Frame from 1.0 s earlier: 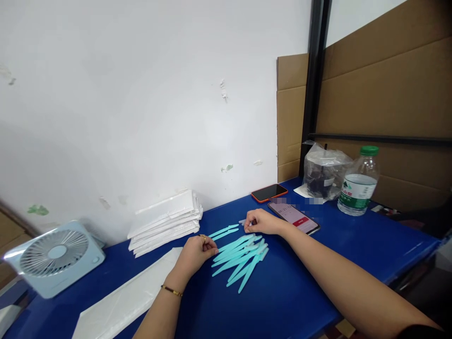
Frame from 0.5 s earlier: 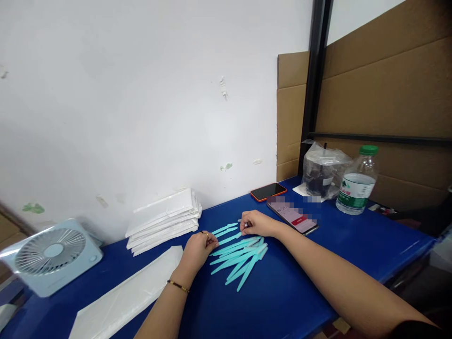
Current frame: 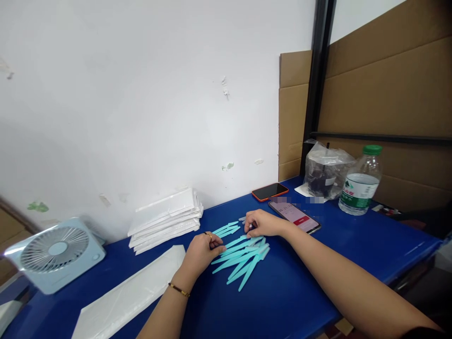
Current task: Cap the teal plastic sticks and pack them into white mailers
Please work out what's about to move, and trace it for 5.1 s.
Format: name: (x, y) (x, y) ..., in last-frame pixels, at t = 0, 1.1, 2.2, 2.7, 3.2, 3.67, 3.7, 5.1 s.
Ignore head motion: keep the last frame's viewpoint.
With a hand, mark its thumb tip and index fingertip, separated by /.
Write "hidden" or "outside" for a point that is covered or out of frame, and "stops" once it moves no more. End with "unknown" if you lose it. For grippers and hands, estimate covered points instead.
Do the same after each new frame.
teal plastic stick: (235, 242) (229, 234) hidden hidden hidden hidden hidden hidden
teal plastic stick: hidden (232, 256) (232, 256) (236, 253) (235, 245) (233, 242) (233, 242) hidden
teal plastic stick: hidden hidden hidden hidden (230, 258) (236, 252) (236, 252) (237, 247)
left hand: (224, 247)/(222, 245) (218, 244)/(218, 249) (224, 247)/(223, 251) (230, 258)/(227, 255) (221, 249)/(220, 253) (228, 256)/(226, 256) stops
right hand: (249, 238)/(246, 234) (252, 233)/(251, 233) (250, 236)/(250, 235) (253, 244)/(252, 241) (253, 240)/(253, 241) (251, 245)/(250, 242) (251, 248)/(249, 243) (248, 244)/(249, 242)

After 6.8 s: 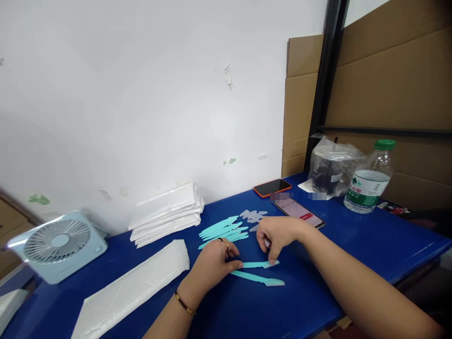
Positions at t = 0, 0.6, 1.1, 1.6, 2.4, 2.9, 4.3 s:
teal plastic stick: (254, 278) (254, 278) (239, 239) (229, 227) (225, 232) (243, 199) (231, 228)
teal plastic stick: (253, 265) (234, 242) hidden hidden hidden hidden hidden
clear plastic cap: (276, 282) (276, 282) (251, 230) (244, 214) (238, 226) hidden hidden
left hand: (241, 263)/(238, 258) (230, 252)/(229, 248) (230, 245)/(228, 249) (221, 231)/(225, 241) (225, 234)/(226, 233) (237, 254)/(229, 228) (226, 240)/(227, 237)
right hand: (274, 263)/(268, 254) (262, 231)/(260, 229) (255, 240)/(246, 232) (251, 211)/(249, 213) (239, 228)/(239, 228) (253, 200)/(251, 198) (249, 216)/(247, 212)

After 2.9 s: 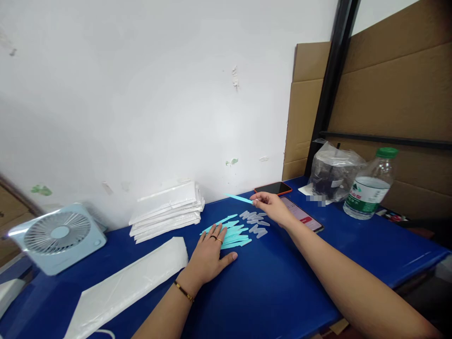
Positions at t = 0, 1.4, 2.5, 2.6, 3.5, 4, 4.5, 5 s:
teal plastic stick: (244, 200) (231, 228) stops
teal plastic stick: hidden (235, 249) (235, 249) (235, 249) (238, 247) (238, 240) (235, 233) (235, 233)
clear plastic cap: hidden (263, 236) (263, 236) (263, 236) (262, 237) (252, 235) hidden hidden
clear plastic cap: hidden (247, 215) (245, 228) (245, 228) hidden hidden hidden hidden
left hand: (236, 254)/(229, 228) (225, 240)/(226, 236) (220, 238)/(229, 234) (220, 238)/(229, 235) (229, 248)/(228, 250) (225, 244)/(226, 247) (225, 238)/(224, 237) (229, 246)/(230, 252)
right hand: (254, 201)/(251, 200) (249, 217)/(247, 213) (250, 225)/(247, 227) (250, 225)/(247, 226) (268, 241)/(262, 236) (256, 237)/(253, 234) (260, 214)/(256, 216) (267, 225)/(263, 226)

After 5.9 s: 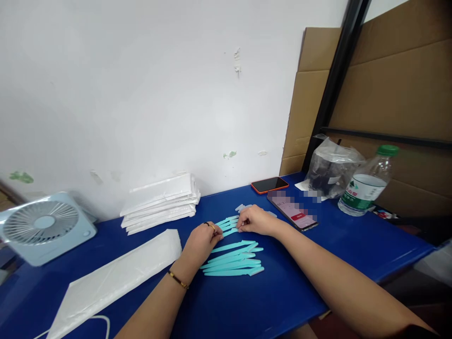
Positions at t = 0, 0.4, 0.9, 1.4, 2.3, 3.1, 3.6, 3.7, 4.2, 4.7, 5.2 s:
teal plastic stick: (233, 246) (237, 244) (235, 238) (229, 232) (228, 227) hidden hidden hidden hidden hidden hidden
teal plastic stick: hidden hidden (235, 252) (235, 252) (232, 233) (232, 230) hidden hidden hidden hidden hidden
teal plastic stick: hidden hidden hidden hidden (232, 249) (232, 249) (232, 249) (233, 248) (233, 240) stops
teal plastic stick: hidden hidden hidden hidden (239, 253) (239, 253) (239, 253) (239, 253) (239, 243) stops
clear plastic cap: hidden (270, 214) (255, 224) (238, 228) hidden hidden hidden hidden hidden hidden hidden
clear plastic cap: hidden hidden hidden hidden (257, 227) (243, 233) hidden hidden hidden hidden hidden
left hand: (221, 236)/(222, 237) (227, 248)/(225, 245) (224, 244)/(222, 246) (220, 236)/(219, 236) (222, 242)/(222, 245) (224, 241)/(223, 244) (224, 238)/(224, 236) (227, 246)/(226, 241) (223, 244)/(222, 248) (224, 239)/(224, 246) (223, 244)/(224, 246)
right hand: (239, 231)/(238, 231) (270, 211)/(267, 209) (256, 227)/(254, 226) (242, 228)/(239, 226) (264, 225)/(261, 227) (246, 235)/(247, 234) (247, 217)/(241, 219) (251, 216)/(242, 218) (258, 217)/(259, 223) (257, 227)/(253, 228) (256, 230)/(254, 229)

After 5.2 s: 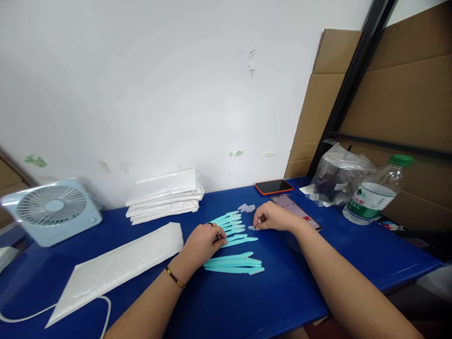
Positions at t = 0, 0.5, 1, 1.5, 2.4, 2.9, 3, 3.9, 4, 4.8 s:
teal plastic stick: (239, 242) (239, 242) (240, 242) (239, 241) (232, 228) hidden hidden hidden hidden hidden
teal plastic stick: (231, 257) (231, 257) (231, 257) (231, 257) (237, 239) (236, 246) (236, 246) (237, 239) stops
clear plastic cap: (252, 228) (243, 229) hidden hidden hidden hidden hidden hidden hidden hidden
clear plastic cap: hidden hidden (259, 219) (258, 234) hidden hidden hidden hidden hidden hidden
clear plastic cap: hidden hidden hidden hidden (256, 224) (257, 226) (258, 226) (251, 232) (250, 232) hidden
left hand: (225, 241)/(225, 243) (226, 237)/(226, 238) (229, 245)/(227, 248) (229, 245)/(226, 247) (227, 244)/(226, 244) (234, 253)/(230, 250) (233, 252)/(230, 250) (226, 242)/(228, 247) (227, 243)/(228, 247) (230, 240)/(233, 240)
right hand: (258, 230)/(256, 229) (248, 224)/(247, 224) (263, 219)/(260, 219) (264, 240)/(260, 235) (260, 226)/(259, 224) (261, 229)/(261, 226) (262, 230)/(262, 227) (257, 237)/(257, 236) (256, 237)/(255, 235) (250, 228)/(245, 227)

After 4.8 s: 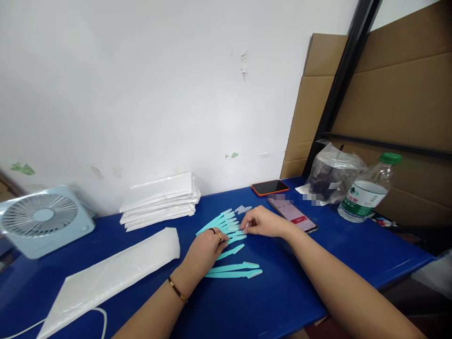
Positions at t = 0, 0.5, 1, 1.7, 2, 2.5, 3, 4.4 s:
teal plastic stick: (234, 267) (234, 267) (234, 267) (239, 266) (233, 248) (234, 245) (235, 247) hidden
teal plastic stick: (233, 274) (233, 274) (233, 274) (233, 274) (233, 274) (233, 274) (241, 276) (238, 252)
clear plastic cap: hidden (254, 217) (244, 242) hidden hidden hidden hidden hidden
clear plastic cap: hidden hidden hidden (242, 213) (253, 228) (243, 241) hidden hidden
clear plastic cap: hidden hidden hidden (238, 209) (238, 209) (238, 209) (239, 210) (252, 249)
left hand: (227, 243)/(230, 243) (226, 247)/(225, 254) (223, 250)/(226, 253) (234, 270)/(232, 266) (223, 251)/(224, 254) (225, 249)/(226, 252) (237, 282)/(234, 271) (227, 256)/(226, 259)
right hand: (247, 230)/(242, 230) (262, 218)/(259, 220) (255, 240)/(249, 243) (247, 212)/(245, 214) (262, 229)/(258, 229) (250, 244)/(246, 245) (244, 212)/(237, 213) (256, 250)/(253, 249)

